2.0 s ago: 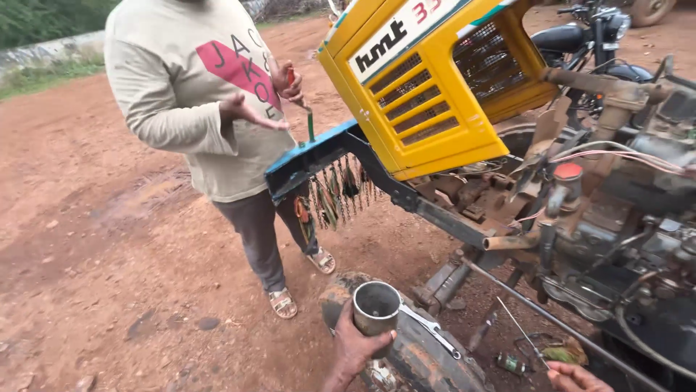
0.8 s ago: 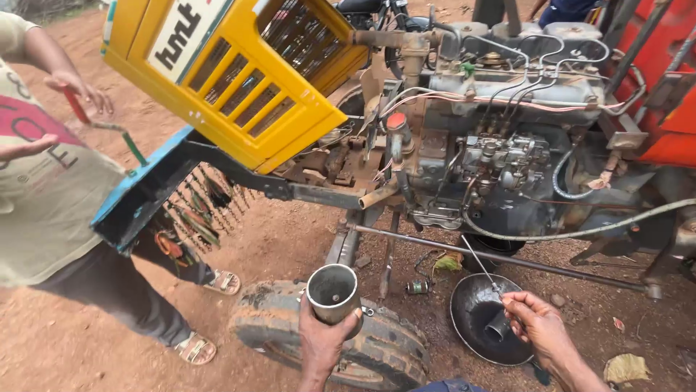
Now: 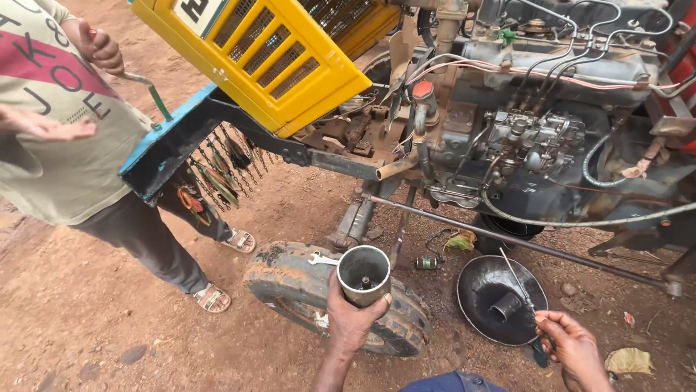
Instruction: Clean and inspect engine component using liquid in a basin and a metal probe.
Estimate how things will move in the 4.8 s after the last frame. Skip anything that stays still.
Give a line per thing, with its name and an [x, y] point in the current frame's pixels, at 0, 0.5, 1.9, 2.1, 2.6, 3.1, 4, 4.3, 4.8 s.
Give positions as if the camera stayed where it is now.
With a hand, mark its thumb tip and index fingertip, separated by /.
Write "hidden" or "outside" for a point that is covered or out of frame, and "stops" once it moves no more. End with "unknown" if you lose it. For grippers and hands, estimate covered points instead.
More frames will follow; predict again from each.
cylindrical metal filter housing cup: [364, 274] [367, 270] [383, 282] [391, 300] [462, 316] [491, 334] [490, 361] [509, 360] [543, 359]
thin metal probe rod with loop end: [529, 302] [542, 322] [516, 287] [529, 279] [520, 278] [510, 276] hidden hidden hidden
left hand: [390, 297]/[357, 262] [394, 294]/[362, 262] [413, 310]/[381, 282] [422, 318]/[391, 291] [494, 330]/[441, 305] [523, 369]/[460, 317] outside/[471, 332] outside/[488, 335] outside/[496, 335]
right hand: [542, 321]/[538, 317] [556, 347]/[552, 342] [535, 313]/[530, 308] [549, 298]/[543, 295] [596, 259]/[588, 250] [532, 296]/[524, 287] [527, 311]/[515, 274] outside/[506, 319] outside/[534, 323]

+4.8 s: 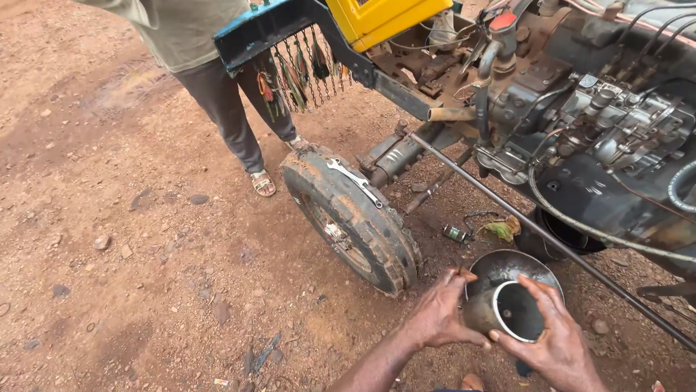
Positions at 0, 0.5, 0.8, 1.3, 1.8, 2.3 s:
cylindrical metal filter housing cup: [508, 313] [592, 364] [588, 370] [595, 358] outside [569, 383]
thin metal probe rod with loop end: hidden hidden [397, 270] [358, 267] [375, 210] [363, 179]
left hand: [486, 350]/[474, 278] [401, 285]/[407, 272] [392, 288]/[399, 282] [384, 259]/[382, 256] [382, 214]/[383, 209] [396, 191]/[393, 179]
right hand: [490, 338]/[517, 281] [570, 389]/[612, 344] [567, 381]/[602, 342] [575, 373]/[613, 342] outside/[624, 388] outside/[595, 372]

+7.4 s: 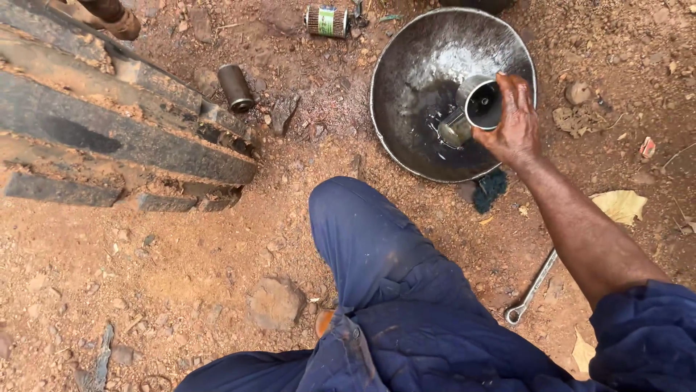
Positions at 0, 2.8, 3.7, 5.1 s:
cylindrical metal filter housing cup: [483, 101] [478, 51] [508, 82] [314, 143]
left hand: [88, 129]/[56, 97] outside outside unknown
right hand: [476, 126]/[502, 73] [453, 77]/[498, 17] [488, 87]/[526, 59] [319, 170]/[312, 121]

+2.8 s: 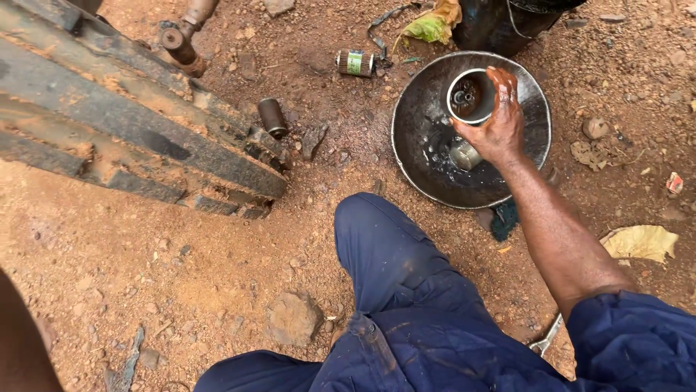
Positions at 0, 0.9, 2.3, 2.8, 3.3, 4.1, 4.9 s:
cylindrical metal filter housing cup: [472, 97] [506, 123] [324, 175] [284, 250] [266, 265] [215, 281] [204, 273]
thin metal probe rod with loop end: hidden outside hidden hidden hidden hidden [252, 276]
left hand: [99, 26]/[78, 10] outside unknown
right hand: [451, 119]/[488, 70] [488, 127]/[522, 103] [327, 199]/[323, 155] [295, 275]/[273, 242] [279, 291]/[257, 257] [221, 317]/[191, 285] [264, 290]/[245, 262]

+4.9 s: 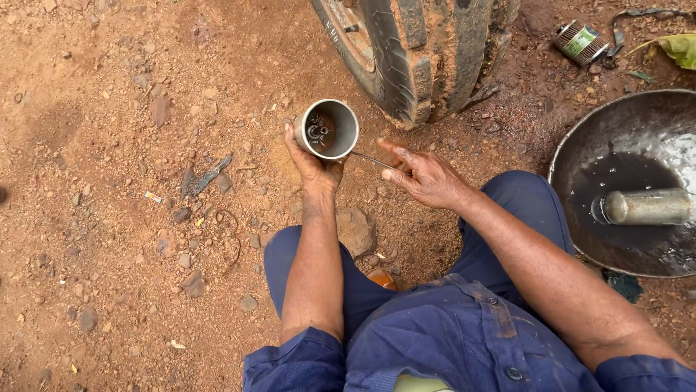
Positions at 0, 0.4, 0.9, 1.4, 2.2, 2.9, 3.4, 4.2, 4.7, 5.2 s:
cylindrical metal filter housing cup: [328, 130] [310, 126] [318, 128] [330, 131] [337, 140] [343, 149] [344, 152] [331, 141] stops
thin metal probe rod with loop end: [372, 159] [381, 153] [427, 165] [366, 156] [387, 142] [386, 162] [387, 168] [376, 164] stops
left hand: [288, 130]/[316, 118] [272, 134]/[303, 112] [275, 131]/[303, 112] [286, 123]/[316, 112] [294, 128]/[319, 117] [303, 137]/[326, 131] [305, 134]/[329, 129] [289, 130]/[311, 119] [289, 133]/[316, 121] [288, 133]/[315, 123]
right hand: [385, 176]/[381, 142] [425, 167]/[414, 163] [490, 196]/[479, 183] [384, 176]/[388, 171] [403, 168]/[400, 150] [408, 175]/[404, 165] [405, 177]/[396, 169] [403, 179]/[392, 167] [401, 178]/[390, 169] [399, 178]/[397, 175]

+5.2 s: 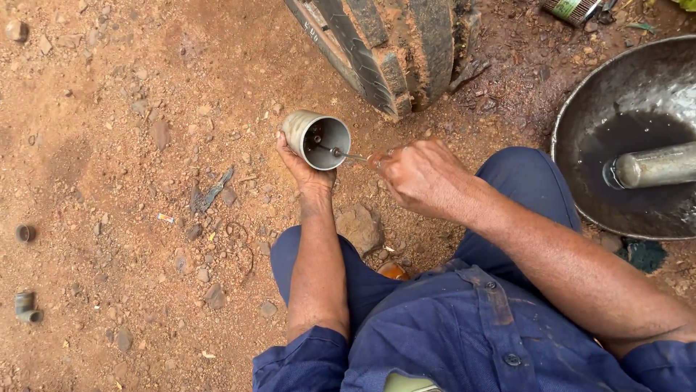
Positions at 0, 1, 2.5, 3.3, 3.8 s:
thin metal probe rod with loop end: [361, 158] [352, 158] [340, 168] [363, 141] [363, 142]
right hand: [387, 170]/[386, 168] [379, 170]/[371, 161] [376, 183]/[358, 168] [388, 161]/[378, 152] [398, 157]/[396, 158]

